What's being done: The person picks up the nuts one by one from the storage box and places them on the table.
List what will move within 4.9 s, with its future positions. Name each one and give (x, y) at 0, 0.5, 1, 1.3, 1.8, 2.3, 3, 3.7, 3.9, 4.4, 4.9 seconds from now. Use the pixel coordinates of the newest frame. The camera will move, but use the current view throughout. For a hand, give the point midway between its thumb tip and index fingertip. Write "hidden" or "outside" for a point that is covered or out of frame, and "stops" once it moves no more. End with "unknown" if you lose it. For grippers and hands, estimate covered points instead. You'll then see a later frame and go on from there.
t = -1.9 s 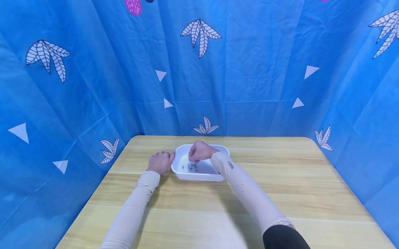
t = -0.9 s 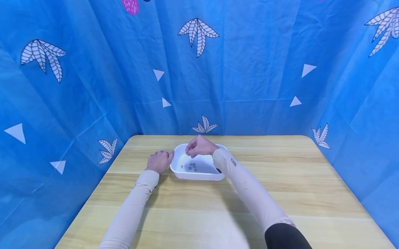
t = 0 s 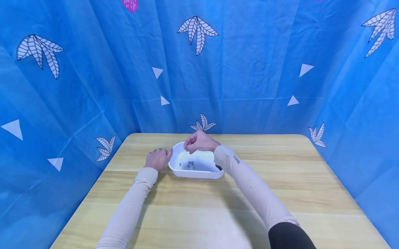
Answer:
small silver hex nut: (186, 150) (191, 148) (197, 148) (200, 148) (207, 148) (214, 148) (225, 150) (233, 158) (234, 160) (234, 163) (234, 164)
right hand: (182, 149) (187, 147) (192, 146) (196, 145) (202, 144) (210, 144) (222, 146) (230, 156) (232, 158) (232, 163) (232, 165)

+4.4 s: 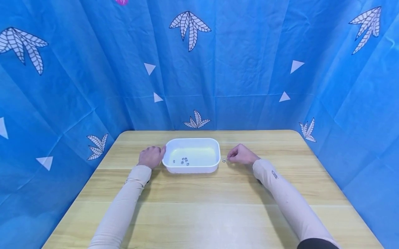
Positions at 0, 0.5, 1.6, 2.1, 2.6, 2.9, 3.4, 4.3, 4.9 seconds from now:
right hand: (226, 160) (226, 162) (226, 162) (227, 155) (226, 145) (223, 139) (216, 134) (200, 135) (191, 136)

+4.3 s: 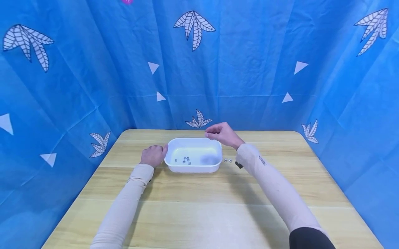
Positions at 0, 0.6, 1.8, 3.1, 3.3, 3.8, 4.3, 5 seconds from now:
right hand: (203, 134) (194, 135) (180, 138) (175, 148) (173, 151) (173, 160) (173, 164) (175, 163)

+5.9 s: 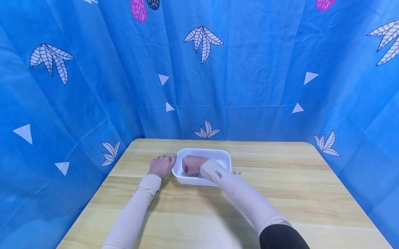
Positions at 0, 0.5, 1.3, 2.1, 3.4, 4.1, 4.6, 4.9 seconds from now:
small silver hex nut: (185, 172) (186, 172) (185, 170) (185, 168) (185, 163) (186, 159) (188, 155) (190, 152)
right hand: (184, 174) (186, 174) (183, 172) (183, 169) (181, 162) (183, 158) (184, 154) (186, 152)

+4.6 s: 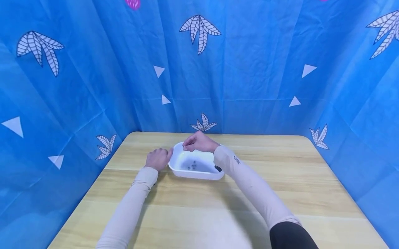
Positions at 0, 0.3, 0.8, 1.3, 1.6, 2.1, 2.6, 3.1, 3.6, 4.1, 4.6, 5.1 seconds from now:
small silver hex nut: (185, 149) (186, 146) (195, 143) (207, 142) (215, 143) (226, 147) (234, 154) (238, 161) (240, 164) stops
right hand: (180, 148) (182, 146) (192, 142) (204, 140) (212, 142) (223, 146) (231, 153) (236, 162) (238, 167) stops

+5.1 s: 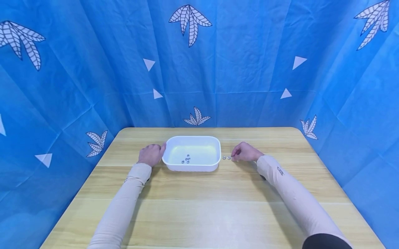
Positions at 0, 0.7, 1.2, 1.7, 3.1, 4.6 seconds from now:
right hand: (230, 159) (224, 138) (211, 133) (196, 135) (177, 156) (184, 162)

